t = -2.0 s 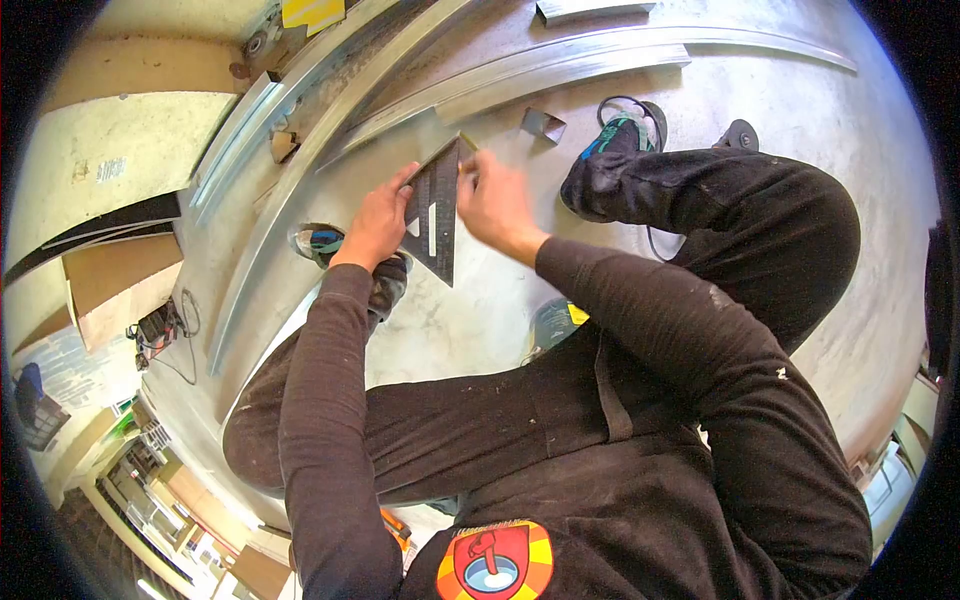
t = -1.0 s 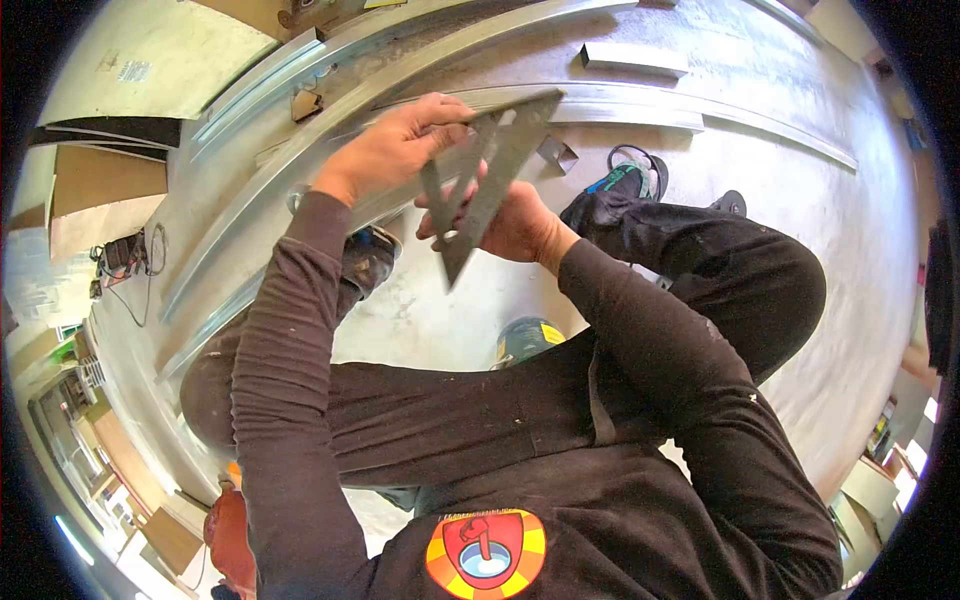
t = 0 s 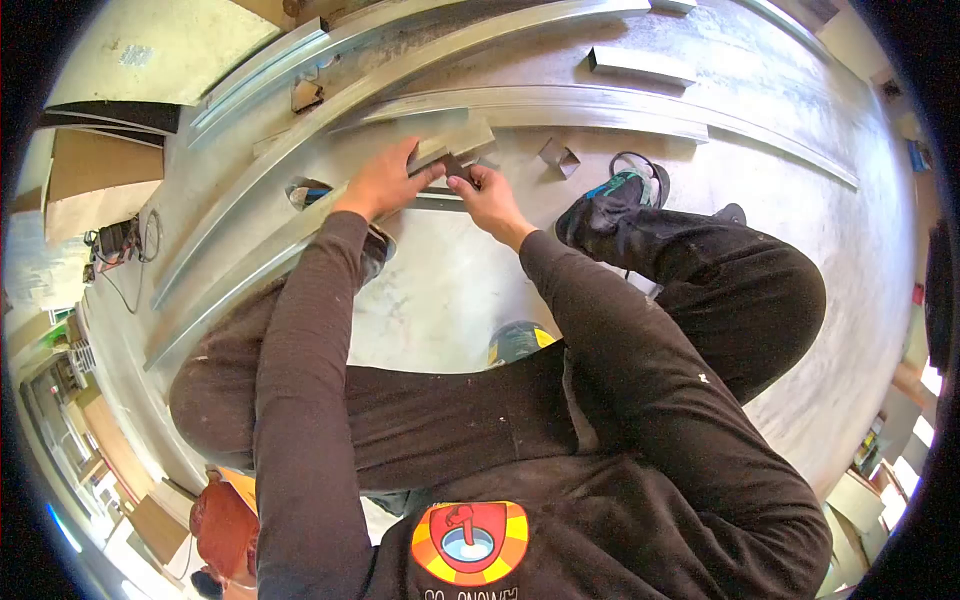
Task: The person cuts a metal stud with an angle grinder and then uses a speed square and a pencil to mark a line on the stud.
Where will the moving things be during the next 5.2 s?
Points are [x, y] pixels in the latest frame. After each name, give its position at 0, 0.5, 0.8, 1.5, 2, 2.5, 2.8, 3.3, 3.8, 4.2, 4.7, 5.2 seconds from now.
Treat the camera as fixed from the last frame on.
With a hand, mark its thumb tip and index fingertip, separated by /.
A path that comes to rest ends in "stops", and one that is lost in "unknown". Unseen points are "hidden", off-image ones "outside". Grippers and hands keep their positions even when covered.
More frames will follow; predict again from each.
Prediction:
dark triangular speed square: [438, 195] [443, 213] [439, 212] [447, 212] [446, 212] [450, 205] [450, 205] [450, 206] [452, 203] [448, 203] [468, 151] [564, 131]
long metal stud: [288, 240] [285, 253] [283, 249] [290, 250] [287, 252] [287, 250] [287, 249] [290, 252] [291, 247] [287, 259] [267, 287] [267, 287]
left hand: [439, 172]/[420, 142] [443, 192]/[435, 177] [439, 191]/[440, 181] [452, 191]/[438, 187] [450, 185]/[440, 187] [449, 183]/[441, 183] [450, 186]/[444, 188] [449, 176]/[441, 186] [446, 170]/[446, 182] [442, 159]/[436, 171] [443, 102]/[431, 98] [409, 127]/[393, 87]
right hand: [449, 182]/[458, 187] [459, 202]/[473, 212] [463, 200]/[464, 210] [472, 201]/[470, 206] [471, 198]/[471, 207] [484, 194]/[481, 177] [483, 188]/[483, 174] [486, 187]/[486, 177] [497, 207]/[493, 196] [475, 200]/[483, 215] [501, 145]/[512, 143] [579, 134]/[579, 144]

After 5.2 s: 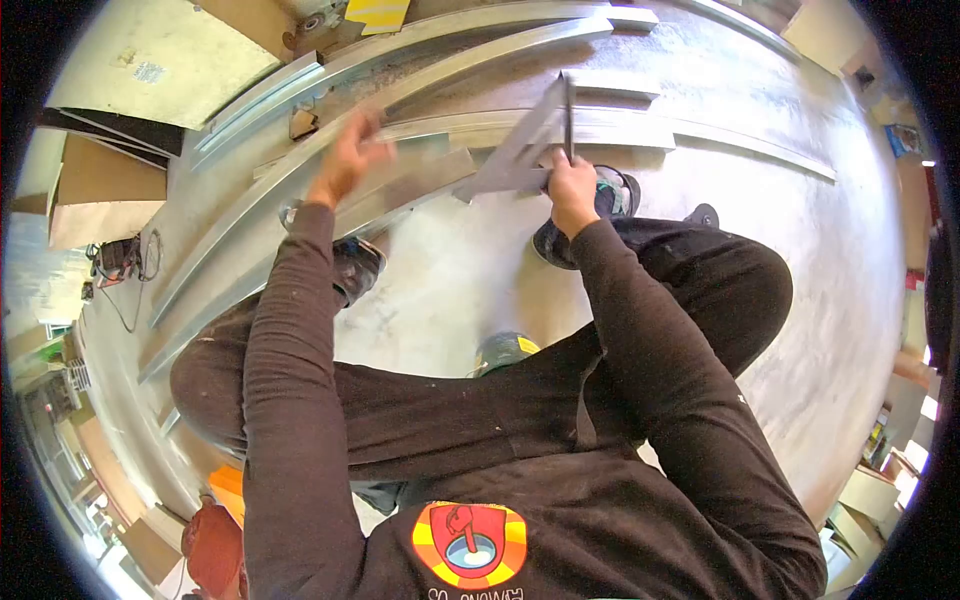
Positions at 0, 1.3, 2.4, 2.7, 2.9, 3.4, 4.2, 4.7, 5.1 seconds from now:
dark triangular speed square: [533, 145] [417, 192] [404, 191] stops
long metal stud: [348, 219] [311, 258] [316, 261] [315, 259] [308, 261] [298, 263] [317, 258] stops
left hand: [394, 145]/[380, 112] [405, 214]/[385, 204] [404, 238]/[379, 204] [409, 238]/[378, 206] [420, 242]/[383, 206] stops
right hand: [546, 147]/[547, 157] [469, 201]/[460, 220] [457, 201]/[454, 223] stops

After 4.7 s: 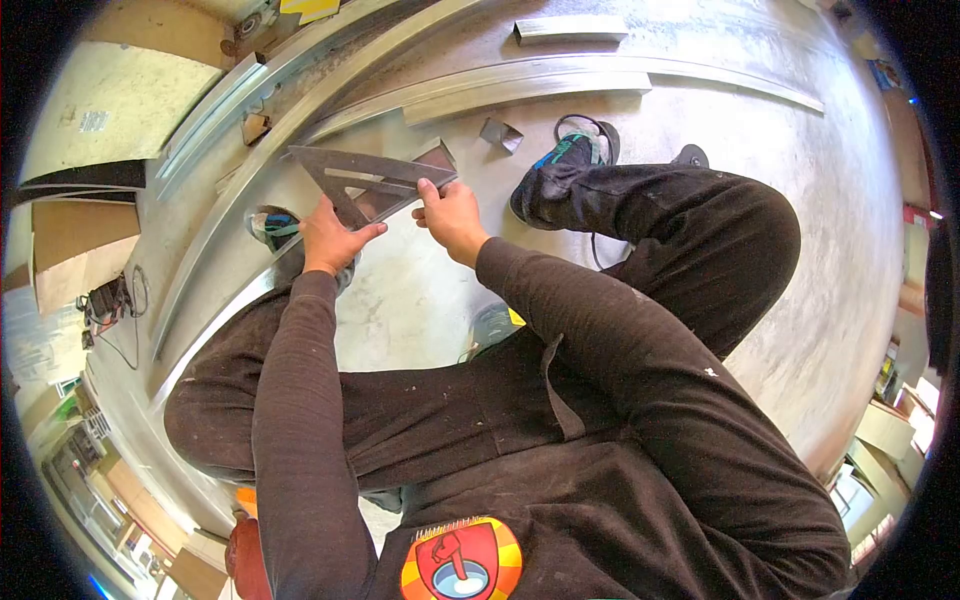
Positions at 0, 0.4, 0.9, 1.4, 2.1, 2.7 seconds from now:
right hand: [419, 181]/[421, 203] [422, 184]/[422, 203] [430, 161]/[432, 155] [424, 162]/[424, 157] [455, 163]/[445, 158] [479, 160]/[471, 157]

